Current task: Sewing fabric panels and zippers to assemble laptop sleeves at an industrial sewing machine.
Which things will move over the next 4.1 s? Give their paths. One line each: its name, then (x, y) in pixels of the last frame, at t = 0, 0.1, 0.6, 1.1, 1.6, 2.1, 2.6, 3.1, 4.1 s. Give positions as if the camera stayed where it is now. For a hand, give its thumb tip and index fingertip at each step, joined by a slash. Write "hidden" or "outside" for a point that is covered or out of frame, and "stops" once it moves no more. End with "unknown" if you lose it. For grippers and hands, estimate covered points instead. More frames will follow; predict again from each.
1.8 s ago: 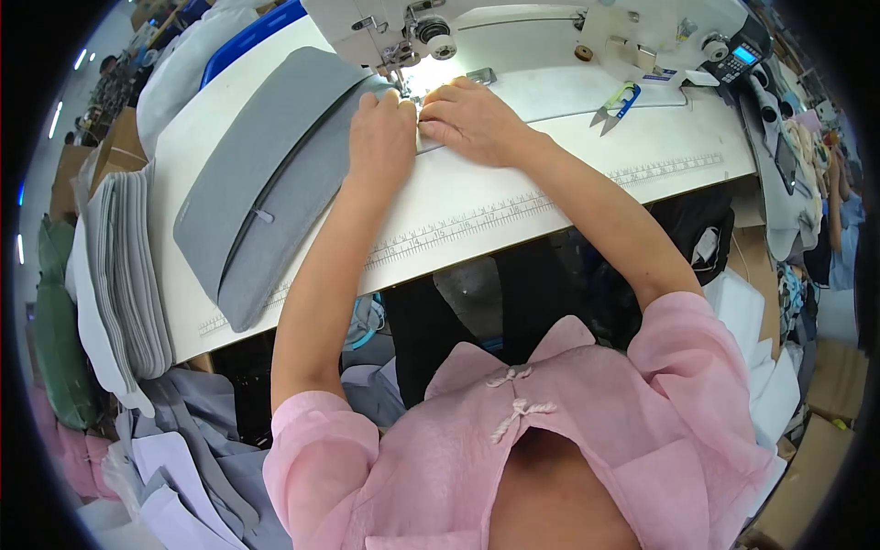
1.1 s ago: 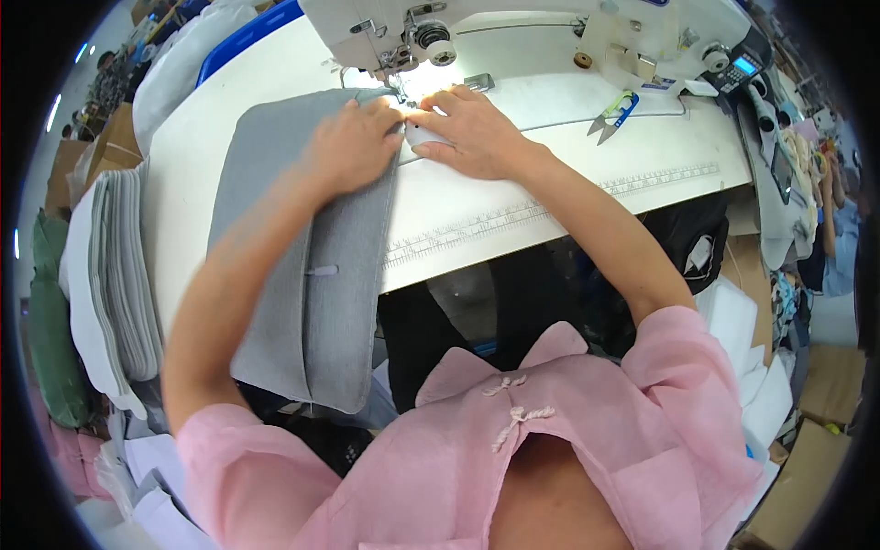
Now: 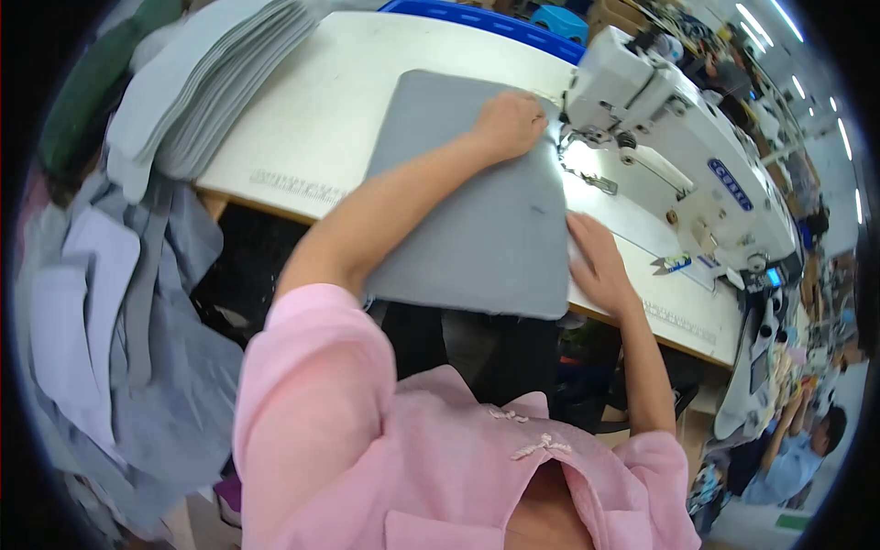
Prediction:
gray zippered laptop sleeve: (474, 206) (471, 205) (562, 55) (550, 24) (441, 15) hidden hidden hidden hidden
gray MOCA zipper panel with lining: (59, 327) (59, 327) (59, 327) (59, 327) (59, 327) (57, 344) hidden (304, 163) (338, 165)
left hand: (531, 113)/(526, 110) (485, 97)/(484, 94) (267, 153)/(269, 143) (282, 165)/(288, 155) (95, 286)/(90, 277) (93, 342)/(78, 325) unknown
right hand: (569, 261)/(568, 218) (561, 310)/(563, 249) (654, 153)/(636, 140) (614, 98)/(609, 90) (468, 123)/(470, 109) (460, 129)/(462, 119) (450, 132)/(451, 125) (500, 139)/(500, 113) (475, 218)/(465, 207)

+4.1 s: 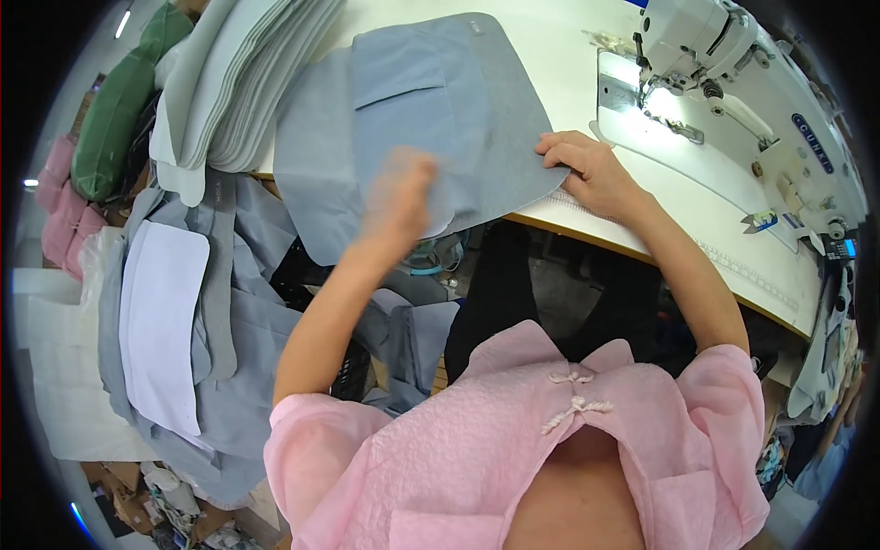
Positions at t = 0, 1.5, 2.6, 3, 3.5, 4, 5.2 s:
gray MOCA zipper panel with lining: (419, 131) (406, 144) (517, 165) (515, 163) (531, 162) (544, 161) (526, 159)
left hand: (408, 174)/(413, 165) (258, 141)/(269, 141) (593, 137)/(581, 130) (581, 142)/(573, 136) (603, 125)/(594, 127) (600, 133)/(588, 133) (604, 139)/(595, 128)
right hand: (567, 173)/(557, 163) (577, 132)/(541, 48) (601, 270)/(598, 271) (631, 160)/(619, 140) (627, 145)/(615, 121) (625, 146)/(613, 125) (630, 171)/(618, 151)

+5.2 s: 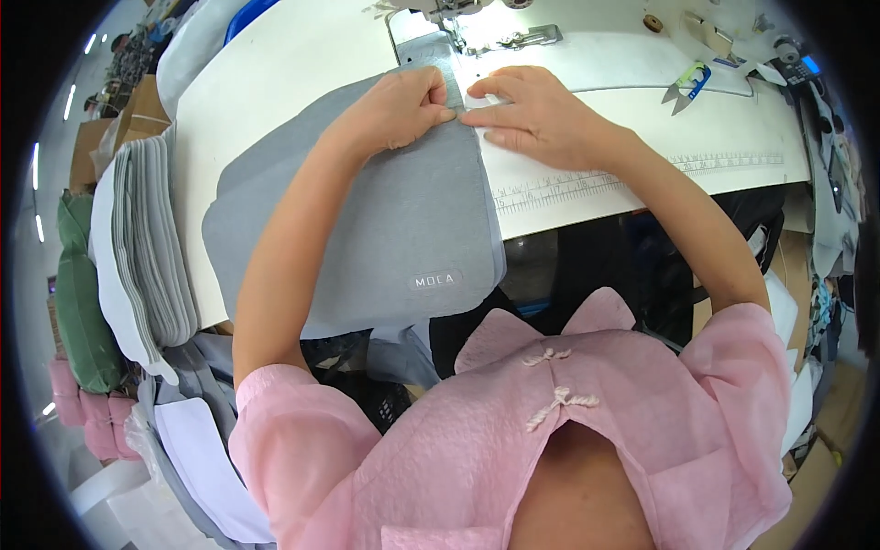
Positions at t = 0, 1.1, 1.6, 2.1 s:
gray MOCA zipper panel with lining: (364, 206) (362, 184) (364, 159) (367, 157)
left hand: (445, 110)/(429, 106) (449, 84)/(448, 74) (454, 59)/(450, 53) (453, 60)/(450, 52)
right hand: (492, 128)/(468, 113) (493, 107)/(472, 83) (493, 84)/(475, 61) (494, 78)/(473, 59)

